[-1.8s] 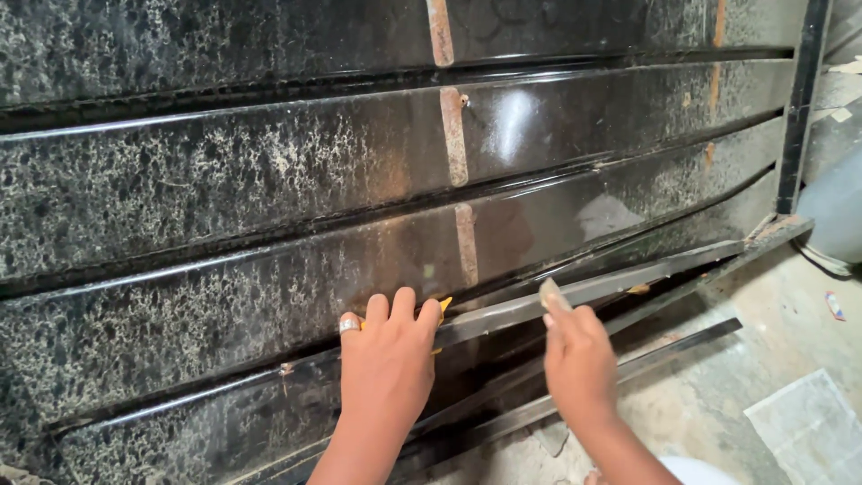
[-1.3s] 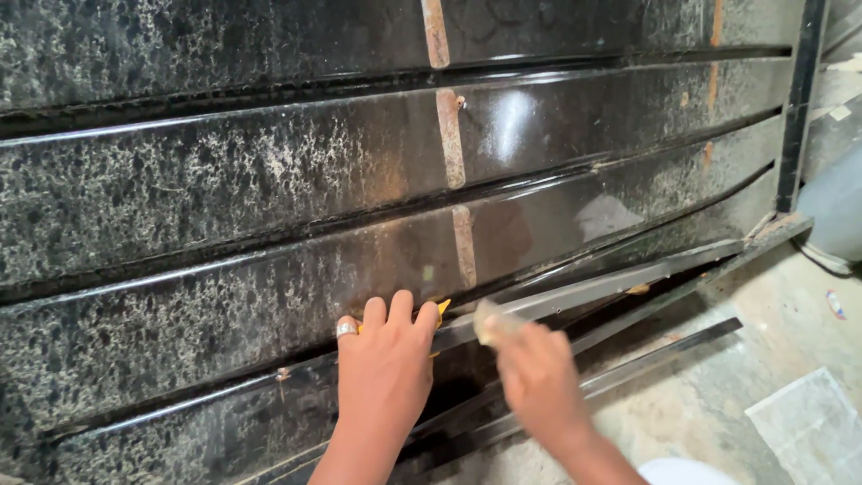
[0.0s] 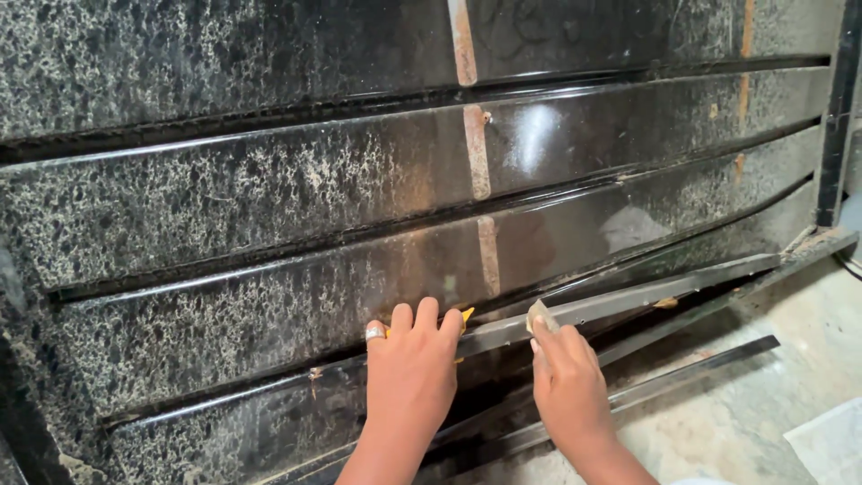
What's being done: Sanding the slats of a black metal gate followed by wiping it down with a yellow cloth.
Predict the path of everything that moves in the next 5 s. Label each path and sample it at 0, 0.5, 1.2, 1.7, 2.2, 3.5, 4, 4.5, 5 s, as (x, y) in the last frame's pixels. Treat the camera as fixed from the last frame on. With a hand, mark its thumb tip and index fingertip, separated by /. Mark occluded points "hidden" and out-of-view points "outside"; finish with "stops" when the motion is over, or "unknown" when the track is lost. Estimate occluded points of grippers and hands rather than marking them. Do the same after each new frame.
folded beige sandpaper: (541, 318) (551, 318) (542, 322) (564, 316) (563, 311) (456, 275) (471, 251) (519, 221) (490, 218)
yellow cloth: (465, 318) (465, 320) (466, 319) (466, 319) (468, 320) (454, 332) stops
right hand: (536, 349)/(535, 319) (550, 344)/(547, 311) (546, 352)/(544, 327) (557, 343)/(558, 317) (555, 335)/(555, 311) (467, 312)/(450, 277) (474, 282)/(464, 260) (519, 250)/(514, 227) (494, 250)/(482, 224)

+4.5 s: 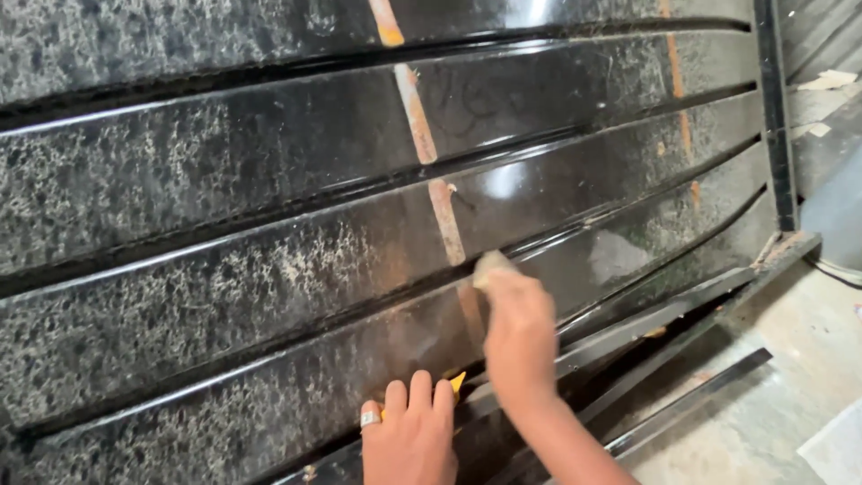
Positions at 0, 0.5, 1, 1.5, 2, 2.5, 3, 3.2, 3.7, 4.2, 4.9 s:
folded beige sandpaper: (492, 271) (463, 274) (450, 252) (438, 242) (429, 195) (392, 143) (432, 189) (441, 128) (417, 130) (412, 60) (419, 168)
yellow cloth: (457, 384) (460, 382) (456, 385) (454, 391) (469, 419) (393, 481) (438, 422) (441, 422) (439, 410) (438, 400) (434, 396)
left hand: (431, 428)/(438, 399) (439, 414)/(435, 398) (433, 403)/(427, 400) (451, 403)/(439, 403) (452, 402)/(441, 410) (439, 399)/(439, 368) (420, 388)/(418, 333) (420, 396)/(418, 339) (422, 391)/(415, 338) (429, 415)/(419, 331) (430, 405)/(418, 334)
right hand: (497, 299)/(488, 278) (473, 304)/(457, 282) (460, 280)/(442, 253) (449, 269)/(427, 245) (441, 227)/(415, 201) (439, 169)/(411, 136) (451, 216)/(429, 190) (458, 151)/(437, 122) (432, 175)/(416, 141) (402, 105)/(413, 58) (461, 182)/(417, 155)

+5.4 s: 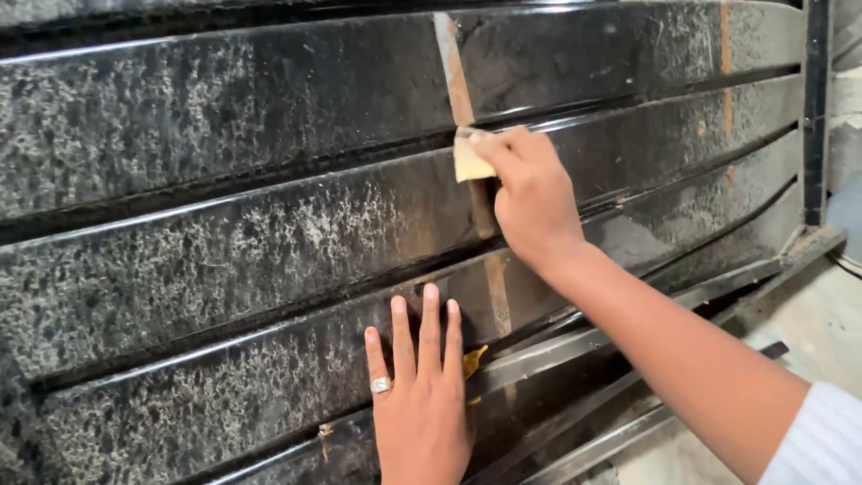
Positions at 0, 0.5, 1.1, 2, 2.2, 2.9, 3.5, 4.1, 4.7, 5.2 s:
folded beige sandpaper: (473, 155) (501, 205) (486, 243) (489, 165) (478, 170) (498, 185) (465, 136) (421, 138) (444, 186) (444, 126)
yellow cloth: (473, 362) (477, 395) (482, 450) stops
left hand: (446, 383)/(448, 298) (492, 368)/(447, 288) (390, 226)/(358, 167) (385, 229)/(357, 174) (382, 226)/(357, 177) (387, 230)/(362, 182) (384, 233)/(360, 188) (382, 231)/(358, 186) stops
right hand: (510, 173)/(475, 140) (519, 231)/(501, 194) (508, 277)/(494, 238) (524, 201)/(496, 170) (501, 202)/(474, 180) (530, 208)/(508, 187) (490, 162)/(473, 138) (449, 155)/(441, 135) (471, 212)/(456, 175) (461, 162)/(457, 135)

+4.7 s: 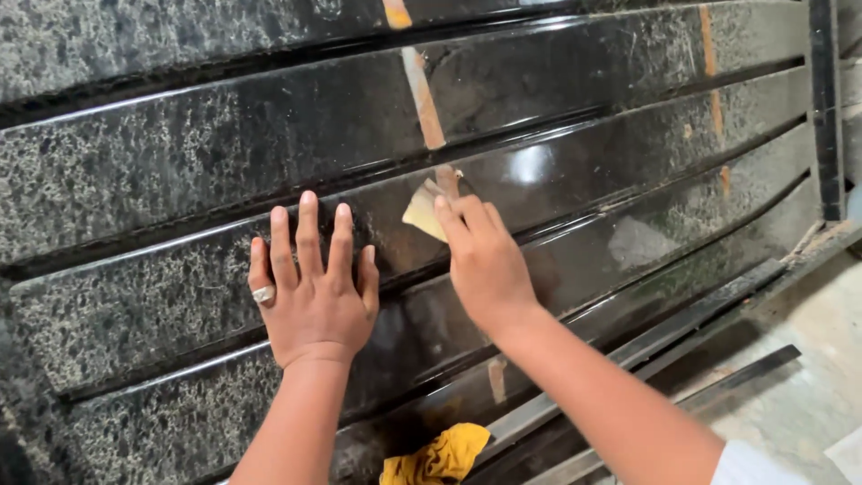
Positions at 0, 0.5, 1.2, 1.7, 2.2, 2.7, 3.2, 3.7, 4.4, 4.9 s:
folded beige sandpaper: (427, 210) (425, 155) (430, 160) (435, 168) (445, 180) (450, 203) (450, 193) (433, 167) (396, 84) (410, 60)
left hand: (366, 254)/(342, 211) (368, 255)/(343, 212) (370, 255)/(345, 214) (371, 254)/(346, 213) (372, 258)/(348, 215) (369, 261)/(345, 218) (357, 259)/(346, 226) stops
right hand: (454, 233)/(436, 200) (443, 187)/(436, 163) (448, 191)/(443, 166) (448, 193)/(443, 175) (453, 209)/(449, 187) (462, 234)/(456, 206) (463, 223)/(457, 199) (447, 197)/(439, 170) (430, 103)/(419, 99) (446, 89)/(428, 65)

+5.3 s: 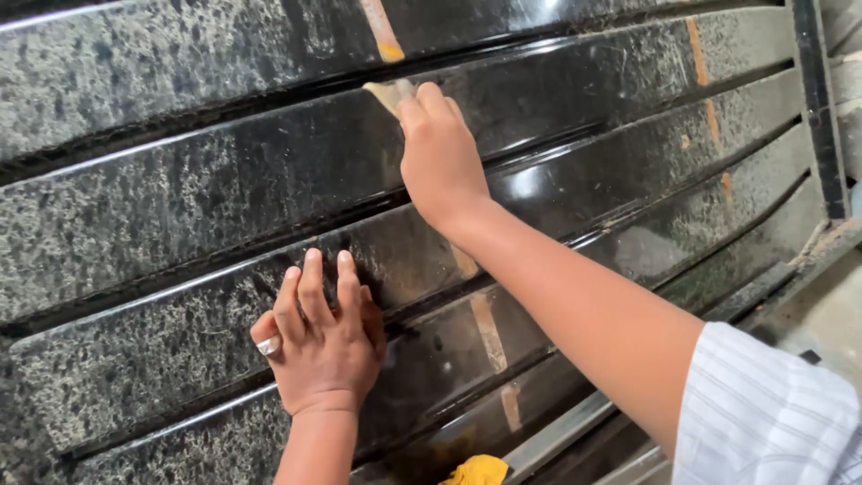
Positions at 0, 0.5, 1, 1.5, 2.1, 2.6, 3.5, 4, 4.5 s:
folded beige sandpaper: (389, 96) (424, 145) (418, 140) (396, 53) (415, 109) (375, 151) (395, 163) (422, 192) (436, 201)
right hand: (406, 110)/(402, 95) (444, 177)/(436, 166) (442, 176)/(431, 158) (417, 92)/(404, 65) (448, 132)/(440, 121) (402, 184)/(390, 172) (422, 189)/(398, 175) (440, 218)/(439, 193) (454, 232)/(447, 205)

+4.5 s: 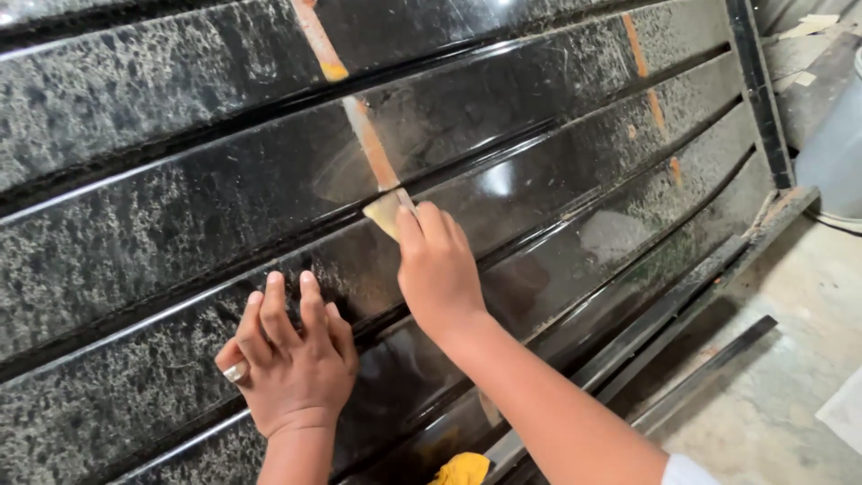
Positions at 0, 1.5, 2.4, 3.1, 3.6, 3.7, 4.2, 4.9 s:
folded beige sandpaper: (388, 212) (376, 178) (373, 155) (409, 131) (343, 227) (375, 250) (405, 260) (405, 249)
right hand: (410, 241)/(400, 214) (399, 203)/(392, 177) (397, 178)/(377, 170) (425, 153)/(413, 145) (376, 257)/(361, 226) (405, 280)/(390, 243) (428, 285)/(416, 253) (426, 275)/(416, 244)

